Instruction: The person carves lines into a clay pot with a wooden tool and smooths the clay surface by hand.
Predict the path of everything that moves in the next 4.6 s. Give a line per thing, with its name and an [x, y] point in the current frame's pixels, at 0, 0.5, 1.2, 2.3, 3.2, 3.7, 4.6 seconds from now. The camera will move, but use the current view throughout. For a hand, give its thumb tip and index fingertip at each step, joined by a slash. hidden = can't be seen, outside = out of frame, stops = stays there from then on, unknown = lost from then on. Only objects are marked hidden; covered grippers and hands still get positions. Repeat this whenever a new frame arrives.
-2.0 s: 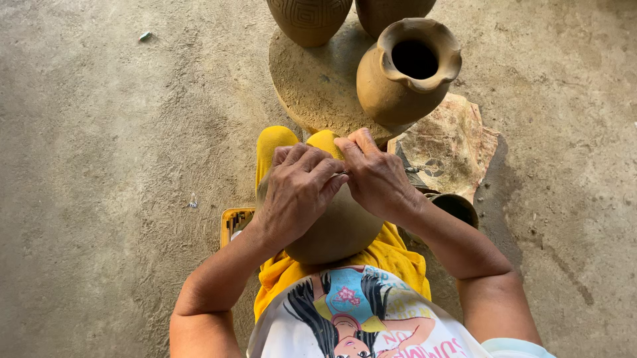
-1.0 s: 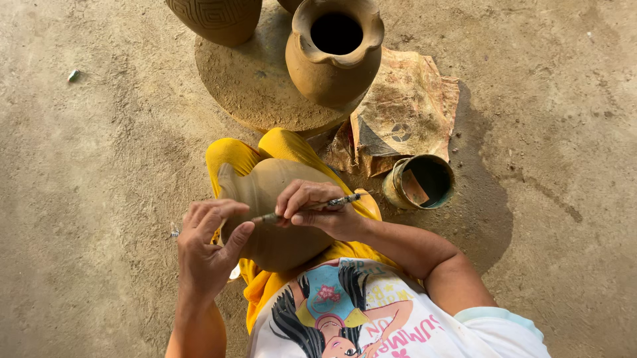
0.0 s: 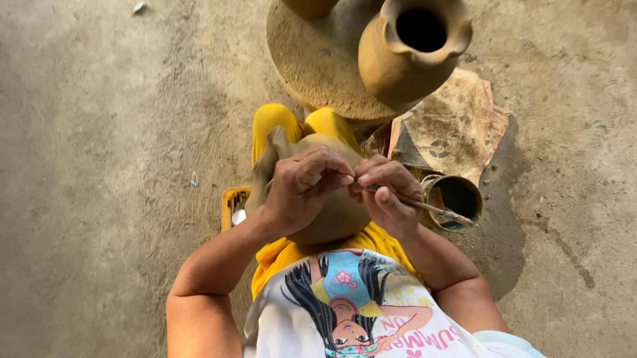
wet clay pot with wavy rim: [317, 199] [313, 180] [297, 173] [297, 179] stops
wooden carving tool: [410, 203] [395, 178] [398, 180] [353, 202] [330, 210] stops
left hand: [349, 179]/[344, 175] [251, 184]/[291, 171] [279, 176]/[301, 160] [261, 186]/[298, 176] [267, 198]/[303, 181] [281, 200]/[305, 184] [280, 196]/[304, 183]
right hand: [387, 196]/[369, 182] [381, 155]/[370, 147] [384, 148]/[375, 136] [318, 181]/[325, 175] [300, 192]/[302, 189] [303, 192]/[302, 189] [309, 193]/[308, 191]

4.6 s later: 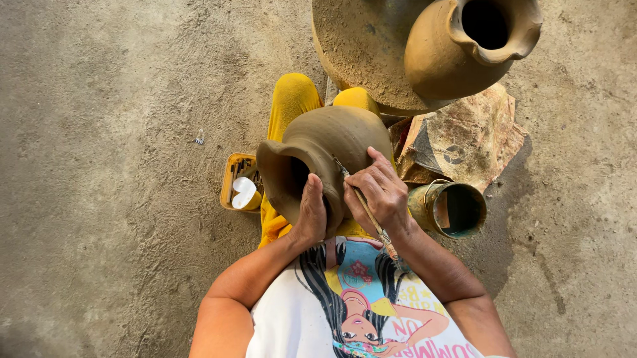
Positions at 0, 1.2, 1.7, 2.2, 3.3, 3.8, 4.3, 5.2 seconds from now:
wet clay pot with wavy rim: [320, 164] [323, 155] [326, 150] [316, 143] [319, 141] [322, 149] [317, 148] [320, 143]
wooden carving tool: [366, 207] [373, 211] [373, 210] [367, 168] [367, 197] [366, 147] [362, 177] [364, 207]
left hand: [309, 177]/[331, 169] [302, 142]/[332, 136] [308, 154]/[343, 147] [291, 123]/[326, 122] [296, 116]/[332, 117] [282, 117]/[327, 114] [287, 123]/[328, 119] [291, 127]/[334, 130]
right hand: [347, 183]/[350, 181] [357, 184]/[358, 182] [358, 182]/[361, 182] [342, 149]/[345, 144] [354, 175]/[356, 171] [343, 137]/[348, 131] [344, 155]/[344, 151] [348, 175]/[352, 174]

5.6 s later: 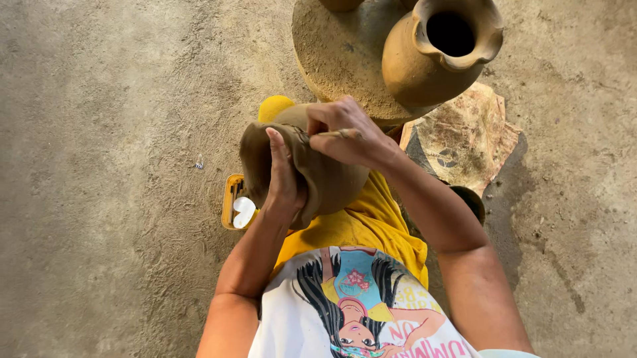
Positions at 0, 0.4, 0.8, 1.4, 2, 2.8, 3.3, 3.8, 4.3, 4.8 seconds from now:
wet clay pot with wavy rim: [307, 163] [306, 161] [304, 158] [304, 156] [301, 162] [300, 157] [301, 154] stops
wooden carving tool: [335, 134] [344, 168] [348, 182] [350, 208] [331, 147] [345, 193] [347, 208] [332, 126] [333, 168] [342, 189]
left hand: [268, 133]/[311, 125] [274, 129]/[307, 124] [273, 129]/[308, 122] [273, 128]/[308, 119] [249, 134]/[298, 122] [254, 133]/[298, 120] [253, 131]/[302, 120] [256, 123]/[306, 111] [263, 127]/[300, 117] [261, 124]/[301, 116]
right hand: [323, 139]/[323, 138] [323, 152]/[325, 147] [329, 163]/[328, 160] [334, 180]/[334, 178] [312, 146]/[312, 138] [325, 170]/[324, 167] [330, 181]/[330, 179] [314, 130]/[314, 124] [312, 148]/[316, 147] [322, 167]/[321, 163]

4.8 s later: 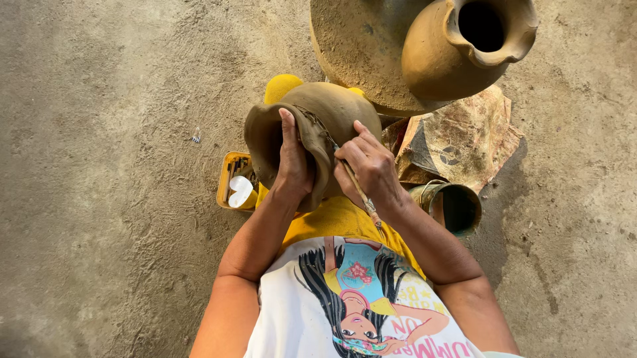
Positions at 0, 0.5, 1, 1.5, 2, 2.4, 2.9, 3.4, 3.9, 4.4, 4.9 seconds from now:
wet clay pot with wavy rim: [314, 142] [312, 139] [311, 138] [311, 138] [310, 138] [312, 128] [310, 130] [311, 134] [310, 131] [310, 137] [306, 129]
wooden carving tool: [357, 185] [355, 201] [345, 130] [348, 168] [351, 192] [355, 191] [342, 131] [353, 170] [354, 193] [357, 146] [350, 158]
left hand: [278, 112]/[317, 107] [276, 129]/[320, 124] [258, 108]/[311, 103] [260, 112]/[306, 106] [258, 112]/[302, 105] [283, 126]/[334, 126] [271, 101]/[317, 94] [274, 103]/[317, 98] [271, 103]/[313, 95] [273, 118]/[320, 115] [269, 105]/[311, 97]
right hand: [339, 161]/[339, 157] [340, 173]/[340, 169] [324, 125]/[327, 119] [331, 146]/[334, 145] [336, 169]/[336, 165] [339, 161]/[340, 156] [322, 127]/[329, 118] [337, 147]/[337, 145] [340, 164]/[341, 160] [334, 129]/[340, 126] [330, 134]/[333, 135]

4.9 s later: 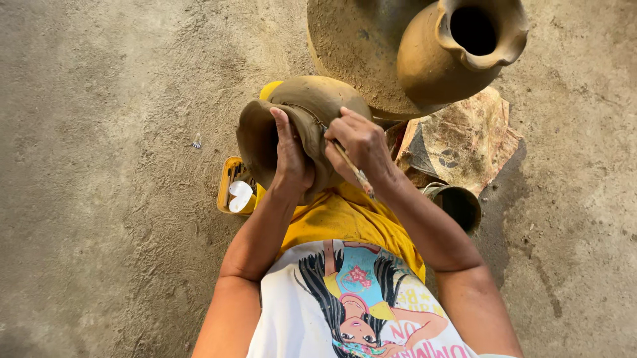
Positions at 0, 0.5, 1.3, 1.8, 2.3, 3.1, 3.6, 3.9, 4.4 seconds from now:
wet clay pot with wavy rim: [307, 135] [307, 136] [309, 141] [308, 143] [309, 142] [310, 143] [314, 158] [317, 156] [314, 151]
wooden carving tool: [349, 163] [353, 183] [349, 117] [356, 167] [356, 192] [397, 200] [363, 127] [355, 99] [375, 94]
left hand: [270, 112]/[311, 104] [271, 112]/[309, 103] [264, 101]/[320, 95] [270, 107]/[316, 99] [269, 105]/[313, 98] [265, 120]/[312, 119] [275, 160]/[295, 167] [310, 141]/[279, 111] [304, 206]/[293, 176]
right hand: [330, 140]/[333, 141] [336, 155]/[336, 154] [334, 118]/[333, 122] [334, 141]/[336, 141] [341, 164]/[341, 162] [359, 167]/[356, 163] [322, 137]/[316, 112] [330, 93]/[327, 90] [344, 81]/[332, 93]

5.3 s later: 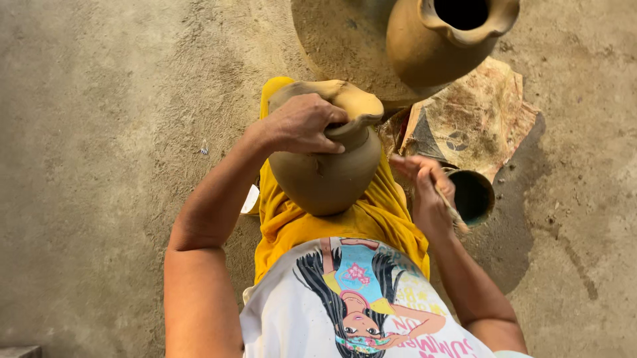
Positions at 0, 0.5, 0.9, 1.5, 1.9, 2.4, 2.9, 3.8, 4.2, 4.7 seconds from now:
wet clay pot with wavy rim: [325, 152] [311, 142] [303, 137] [298, 117] [288, 123] [289, 120] [290, 117] [291, 123] [287, 127] [293, 124]
wooden carving tool: [441, 198] [394, 163] [373, 133] [370, 109] [355, 110] [357, 115] [378, 103] [370, 119] [355, 120] [379, 129]
left hand: [338, 152]/[332, 133] [272, 172]/[242, 135] [263, 149]/[247, 123] [259, 137]/[237, 108] [246, 139]/[231, 113] [292, 157]/[250, 130] [271, 92]/[257, 66] [229, 125]/[221, 104] [215, 124]/[216, 110] [274, 108]/[260, 86]
right hand: [415, 172]/[404, 162] [370, 136]/[370, 124] [359, 106]/[349, 98] [352, 77]/[341, 74] [339, 84]/[331, 79] [341, 88]/[333, 79] [371, 82]/[356, 65] [347, 84]/[332, 81] [339, 87]/[329, 82] [364, 101]/[355, 84]

